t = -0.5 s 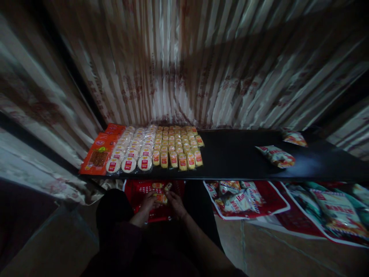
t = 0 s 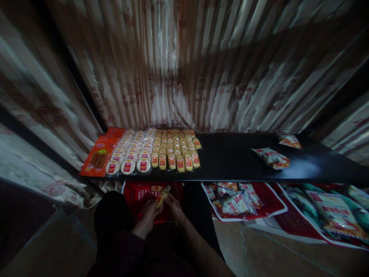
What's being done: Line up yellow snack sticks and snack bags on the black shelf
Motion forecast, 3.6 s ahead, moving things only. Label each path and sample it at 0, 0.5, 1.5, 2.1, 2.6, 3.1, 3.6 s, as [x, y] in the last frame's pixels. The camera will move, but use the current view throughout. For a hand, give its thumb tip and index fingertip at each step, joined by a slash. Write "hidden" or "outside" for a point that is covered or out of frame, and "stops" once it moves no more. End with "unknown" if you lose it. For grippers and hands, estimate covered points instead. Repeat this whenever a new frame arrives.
yellow wrapped snack stick: [161, 200] [160, 200] [157, 199] [157, 188] [157, 175] [154, 165] [155, 164]
left hand: [160, 199]/[157, 200] [161, 202]/[157, 200] [156, 200]/[159, 200] [158, 197]/[155, 189] [156, 185]/[154, 177] [154, 173]/[152, 167] [155, 171]/[153, 165]
right hand: [164, 198]/[163, 192] [164, 199]/[165, 197] [164, 198]/[163, 195] [157, 195]/[156, 188] [158, 180]/[161, 173] [159, 173]/[157, 167] [160, 173]/[158, 164]

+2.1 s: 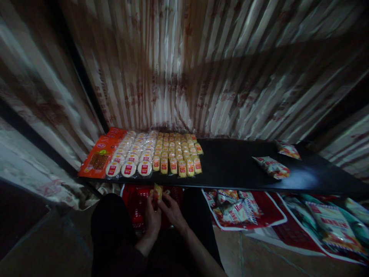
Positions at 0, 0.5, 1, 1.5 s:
yellow wrapped snack stick: [158, 192] [158, 179] [156, 169] [157, 168]
left hand: [158, 202]/[155, 194] [157, 189]/[155, 181] [156, 177]/[153, 170] [156, 175]/[154, 168]
right hand: [158, 201]/[157, 193] [159, 185]/[162, 177] [160, 178]/[159, 171] [161, 178]/[159, 168]

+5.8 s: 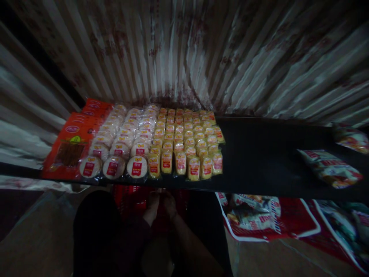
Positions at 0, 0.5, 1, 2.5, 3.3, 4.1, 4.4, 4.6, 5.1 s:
yellow wrapped snack stick: hidden [157, 205] [158, 211] [154, 213] [153, 216] [151, 216] [152, 213] [154, 213] [167, 213]

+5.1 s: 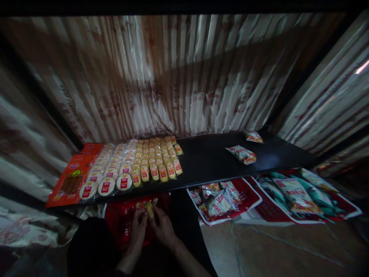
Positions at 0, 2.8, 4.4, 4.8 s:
yellow wrapped snack stick: [149, 210] hidden hidden [176, 143]

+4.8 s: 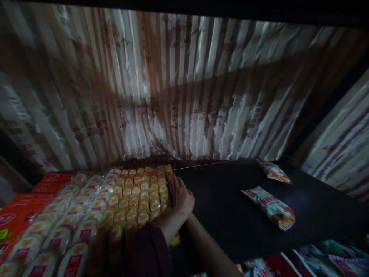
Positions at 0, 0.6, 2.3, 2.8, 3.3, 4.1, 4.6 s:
left hand: [187, 192]/[180, 178] [215, 269]/[217, 243] outside unknown

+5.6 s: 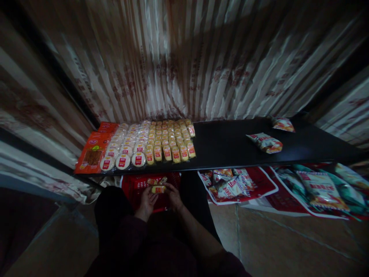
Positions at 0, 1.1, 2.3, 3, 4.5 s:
yellow wrapped snack stick: [159, 189] [158, 192] [172, 185] [185, 180] [208, 156]
left hand: [150, 188]/[152, 187] [159, 192]/[158, 191] [172, 190]/[172, 184] [188, 187]/[186, 180] [208, 163]/[209, 159]
right hand: [163, 189]/[164, 184] [164, 187]/[164, 183] [176, 184]/[175, 180] [190, 183]/[190, 180] [210, 160]/[212, 155]

